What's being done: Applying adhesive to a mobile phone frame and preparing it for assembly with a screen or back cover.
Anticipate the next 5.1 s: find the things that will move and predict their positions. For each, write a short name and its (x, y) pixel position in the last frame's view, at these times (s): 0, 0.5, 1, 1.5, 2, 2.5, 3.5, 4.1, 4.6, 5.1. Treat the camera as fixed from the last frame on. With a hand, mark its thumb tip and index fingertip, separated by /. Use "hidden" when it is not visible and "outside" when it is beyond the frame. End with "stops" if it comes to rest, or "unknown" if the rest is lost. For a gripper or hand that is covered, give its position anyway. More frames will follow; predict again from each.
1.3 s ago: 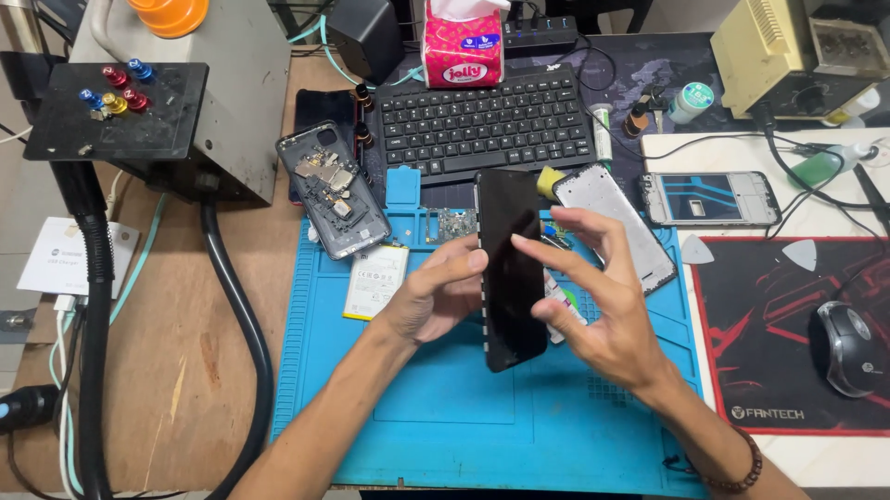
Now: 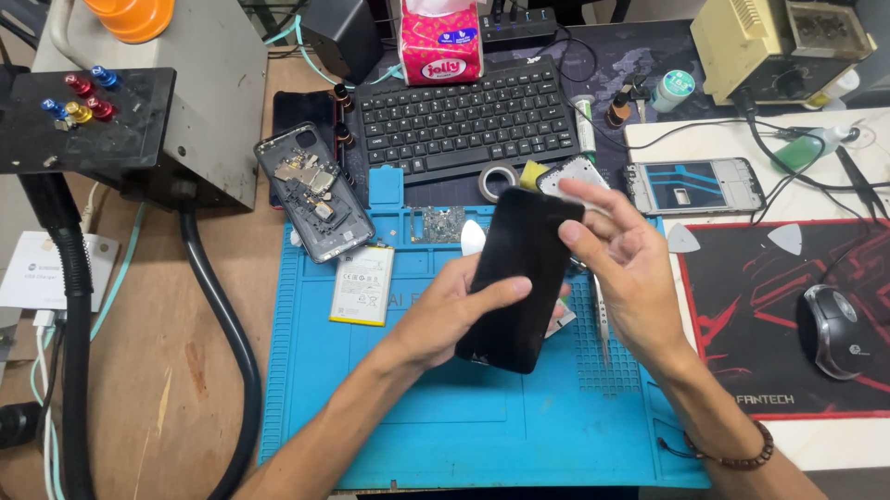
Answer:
phone screen assembly with silver frame: (519, 281) (459, 246) (436, 230) (467, 191) (490, 225) (437, 259) (282, 275) (356, 226) (353, 231) (320, 221)
dark gray phone back cover with loose parts: (313, 193) (313, 193) (313, 193) (313, 193) (313, 193) (313, 193) (348, 200) (431, 281) stops
phone motherboard with metal shields: (306, 175) (306, 175) (306, 175) (306, 175) (306, 175) (306, 175) (340, 180) (431, 263) (423, 256) (414, 260)
left hand: (544, 292)/(556, 276) (475, 221)/(474, 214) (440, 210)/(445, 196) (464, 208)/(468, 180) (498, 235)/(497, 211) (457, 233)/(453, 233) (280, 250)/(287, 240) (370, 201)/(369, 199) (369, 210)/(368, 204) (332, 194)/(334, 188)
right hand: (559, 228)/(560, 183) (483, 305)/(476, 292) (475, 308)/(463, 281) (533, 253)/(509, 226) (512, 262)/(509, 253) (486, 268)/(480, 254) (394, 212)/(386, 195) (468, 303)/(466, 279) (433, 281)/(446, 251) (423, 284)/(426, 255)

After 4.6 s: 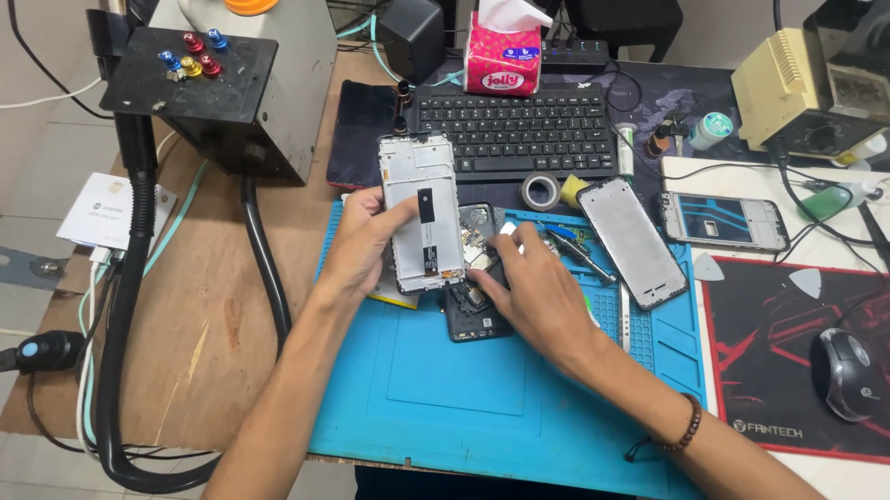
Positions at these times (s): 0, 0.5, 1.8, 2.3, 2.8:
phone screen assembly with silver frame: (421, 212) (395, 198) (392, 259) stops
phone motherboard with metal shields: (473, 249) (463, 251) (507, 220) (485, 226) (451, 217)
left hand: (438, 195)/(435, 191) (409, 176)/(407, 171) (382, 215)/(360, 204) (474, 242)/(467, 207) (440, 207)/(449, 198)
right hand: (480, 273)/(494, 247) (471, 273)/(477, 247) (522, 234)/(532, 211) (498, 240)/(504, 217) (491, 262)/(488, 253)

